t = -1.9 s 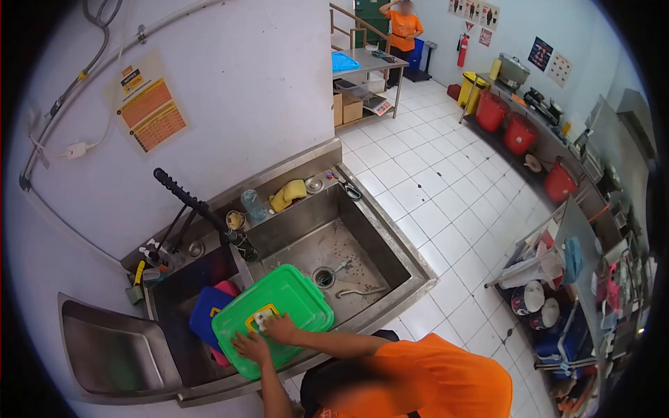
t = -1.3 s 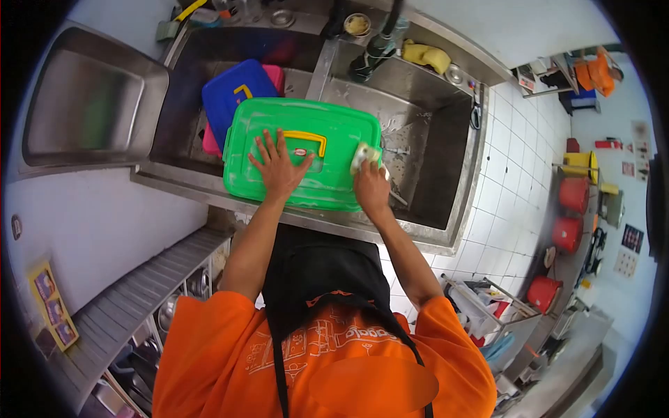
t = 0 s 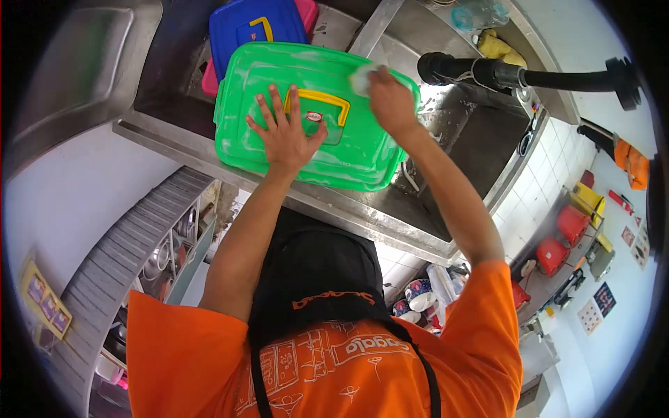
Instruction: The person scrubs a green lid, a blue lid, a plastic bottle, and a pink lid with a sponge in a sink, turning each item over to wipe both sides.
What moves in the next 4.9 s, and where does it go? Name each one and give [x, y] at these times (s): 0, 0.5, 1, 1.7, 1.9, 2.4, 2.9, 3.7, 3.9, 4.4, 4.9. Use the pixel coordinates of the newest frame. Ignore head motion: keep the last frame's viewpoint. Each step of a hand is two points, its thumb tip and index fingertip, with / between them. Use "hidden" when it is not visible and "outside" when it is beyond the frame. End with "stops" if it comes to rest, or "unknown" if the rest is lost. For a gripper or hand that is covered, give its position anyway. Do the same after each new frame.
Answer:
green plastic lid with yellow handle: [315, 116] [309, 112] [306, 115] [319, 110] [319, 111] [316, 110] [315, 109] [345, 119] [347, 115] [355, 117] [358, 124]
soapy yellow sponge: [364, 80] [378, 88] [283, 59] [252, 58] [250, 61] [243, 106] [239, 143] [370, 77] [353, 72] [274, 44] [416, 113]
left hand: [323, 119]/[294, 83] [318, 117]/[291, 82] [317, 120]/[300, 90] [333, 131]/[327, 97] [338, 130]/[329, 94] [337, 120]/[330, 87] [330, 116]/[330, 88] [340, 124]/[341, 95] [336, 124]/[341, 96] [341, 126]/[341, 93] [351, 126]/[360, 99]
right hand: [375, 86]/[373, 80] [380, 91]/[383, 85] [293, 61]/[293, 56] [260, 69]/[256, 65] [261, 64]/[259, 59] [254, 104]/[245, 100] [251, 140]/[248, 135] [370, 90]/[377, 78] [353, 84]/[359, 73] [276, 53]/[279, 44] [415, 118]/[426, 113]

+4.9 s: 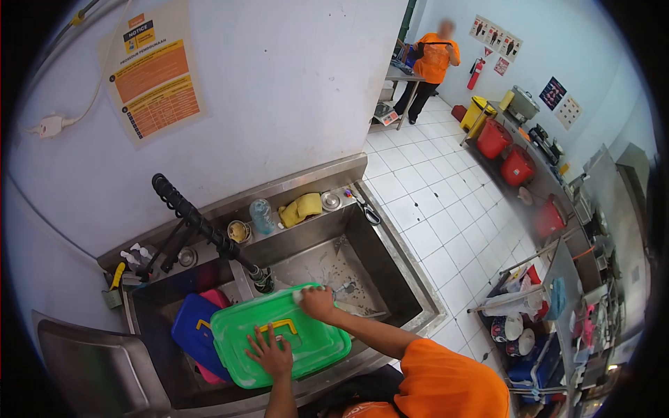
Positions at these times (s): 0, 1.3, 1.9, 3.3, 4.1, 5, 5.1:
soapy yellow sponge: [300, 298] [254, 299] [228, 302] [229, 325] [277, 292] [311, 272] [305, 271]
left hand: [279, 338]/[268, 324] [283, 335]/[274, 319] [301, 330]/[292, 318] [299, 356]/[294, 347] [307, 357]/[294, 338] [294, 361]/[280, 343] [292, 361]/[279, 343]
right hand: [302, 300]/[305, 291] [261, 303]/[255, 296] [231, 305]/[226, 294] [240, 328]/[227, 318] [274, 296]/[274, 286] [307, 274]/[306, 267] [305, 276]/[306, 266]

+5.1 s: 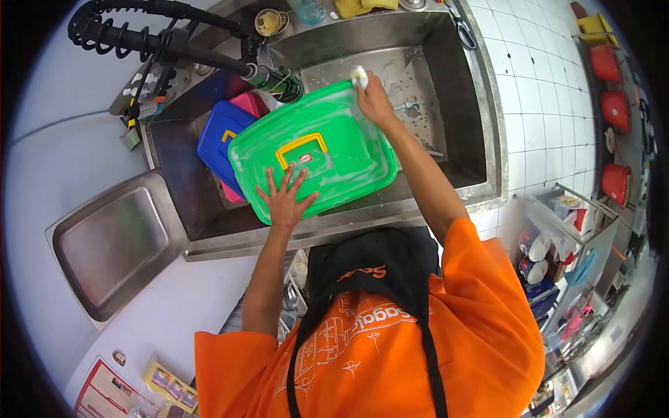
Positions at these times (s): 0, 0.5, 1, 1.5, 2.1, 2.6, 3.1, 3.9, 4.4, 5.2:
green plastic lid with yellow handle: [311, 153] [311, 151] hidden hidden [305, 150] [297, 150] [295, 151] [287, 149] [281, 152] [281, 152]
soapy yellow sponge: [359, 77] [373, 99] [394, 154] [401, 158] [370, 154] [359, 155] [348, 156] [271, 144] [278, 131] [290, 109]
right hand: [357, 83]/[361, 72] [373, 107]/[375, 98] [389, 171]/[399, 154] [385, 166]/[392, 155] [377, 167]/[375, 159] [307, 83]/[308, 77] [353, 165]/[353, 155] [252, 145]/[257, 140] [277, 129]/[290, 130] [288, 125]/[286, 117]

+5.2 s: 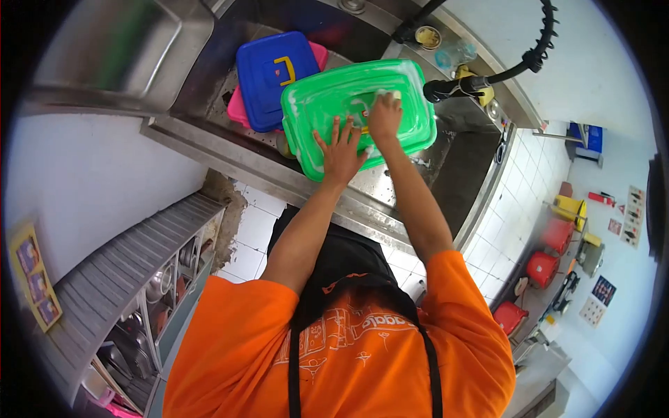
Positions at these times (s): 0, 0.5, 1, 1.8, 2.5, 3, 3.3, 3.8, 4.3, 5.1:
green plastic lid with yellow handle: [359, 116] [360, 113] [366, 114] [378, 124] [372, 124] [365, 118] [369, 118] [373, 123] [376, 124] [379, 129]
soapy yellow sponge: [391, 97] [361, 99] [355, 109] [384, 119] [382, 121] [364, 113] [360, 111] [401, 122] [396, 119] [393, 160]
left hand: [366, 153]/[359, 127] [365, 150]/[362, 128] [370, 149]/[366, 130] [369, 157]/[362, 130] [363, 116]/[358, 110] [353, 103]/[351, 98] [351, 104]/[348, 101] [360, 114]/[355, 110] [365, 123]/[364, 113] [372, 128]/[368, 104]
right hand: [376, 104]/[381, 99] [354, 106]/[356, 94] [358, 119]/[354, 107] [373, 127]/[377, 123] [370, 130]/[376, 121] [354, 126]/[358, 113] [350, 126]/[354, 115] [384, 131]/[390, 124] [381, 131]/[383, 124] [377, 175]/[388, 160]

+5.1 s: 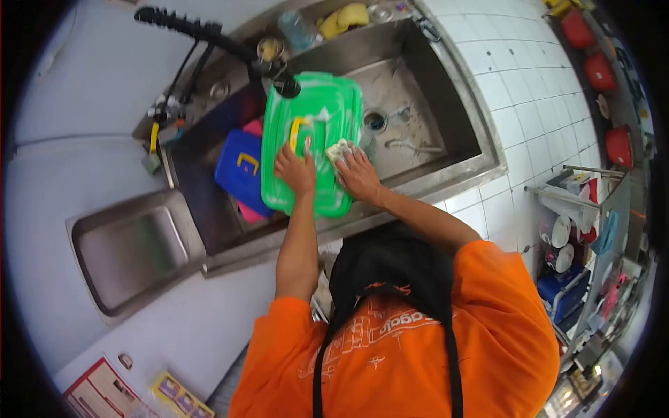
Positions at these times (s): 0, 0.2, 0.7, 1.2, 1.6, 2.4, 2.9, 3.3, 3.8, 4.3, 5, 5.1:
green plastic lid with yellow handle: [311, 143] [311, 144] [313, 143] [314, 140] [316, 143] [304, 161] [304, 161] [300, 162] [297, 167] [324, 155] [229, 202] [249, 213]
soapy yellow sponge: [339, 153] [341, 154] [341, 165] [367, 113] [378, 98] [367, 141] [360, 127] [357, 120] [327, 107] [386, 92] [329, 117] [335, 127]
left hand: [307, 148]/[284, 141] [308, 147]/[284, 137] [307, 148]/[286, 136] [307, 149]/[289, 133] [303, 147]/[294, 128] [328, 145]/[300, 128] [327, 146]/[300, 128] [326, 146]/[297, 128] [325, 147]/[301, 130] [260, 177]/[261, 176] [159, 268]/[157, 252] [162, 250]/[169, 234]
right hand: [341, 174]/[335, 157] [344, 171]/[341, 155] [347, 184]/[343, 169] [354, 127]/[370, 110] [369, 93]/[376, 103] [369, 146]/[371, 136] [363, 139]/[368, 135] [354, 132]/[358, 111] [319, 112]/[324, 98] [375, 94]/[390, 95] [319, 107]/[316, 112] [325, 119]/[325, 120]

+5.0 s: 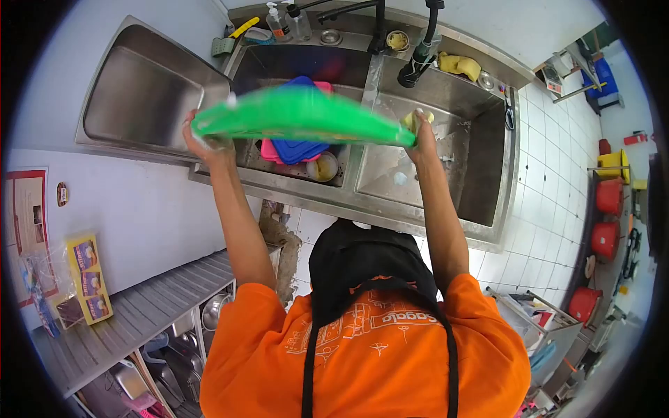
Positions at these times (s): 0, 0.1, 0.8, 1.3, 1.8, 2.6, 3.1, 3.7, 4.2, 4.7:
green plastic lid with yellow handle: [301, 117] [311, 139] [342, 146] [349, 141] [354, 136] [356, 136] [369, 131] [370, 143] [373, 137] [381, 155]
soapy yellow sponge: [416, 120] [417, 131] [328, 186] [351, 123] [346, 125] [380, 122] [314, 139] [326, 171] [344, 196] [437, 162]
left hand: [183, 122]/[196, 107] [207, 106]/[224, 99] [284, 132]/[289, 134] [297, 130]/[293, 126] [305, 122]/[303, 123] [306, 123]/[303, 121] [305, 121]/[322, 118] [305, 130]/[321, 125] [309, 127]/[325, 123] [329, 123]/[344, 125]
right hand: [416, 108]/[409, 110] [415, 119]/[412, 120] [325, 199]/[328, 176] [354, 130]/[361, 117] [349, 126]/[356, 116] [372, 128]/[381, 121] [317, 149]/[322, 128] [334, 177]/[329, 166] [352, 202]/[348, 188] [433, 166]/[434, 160]

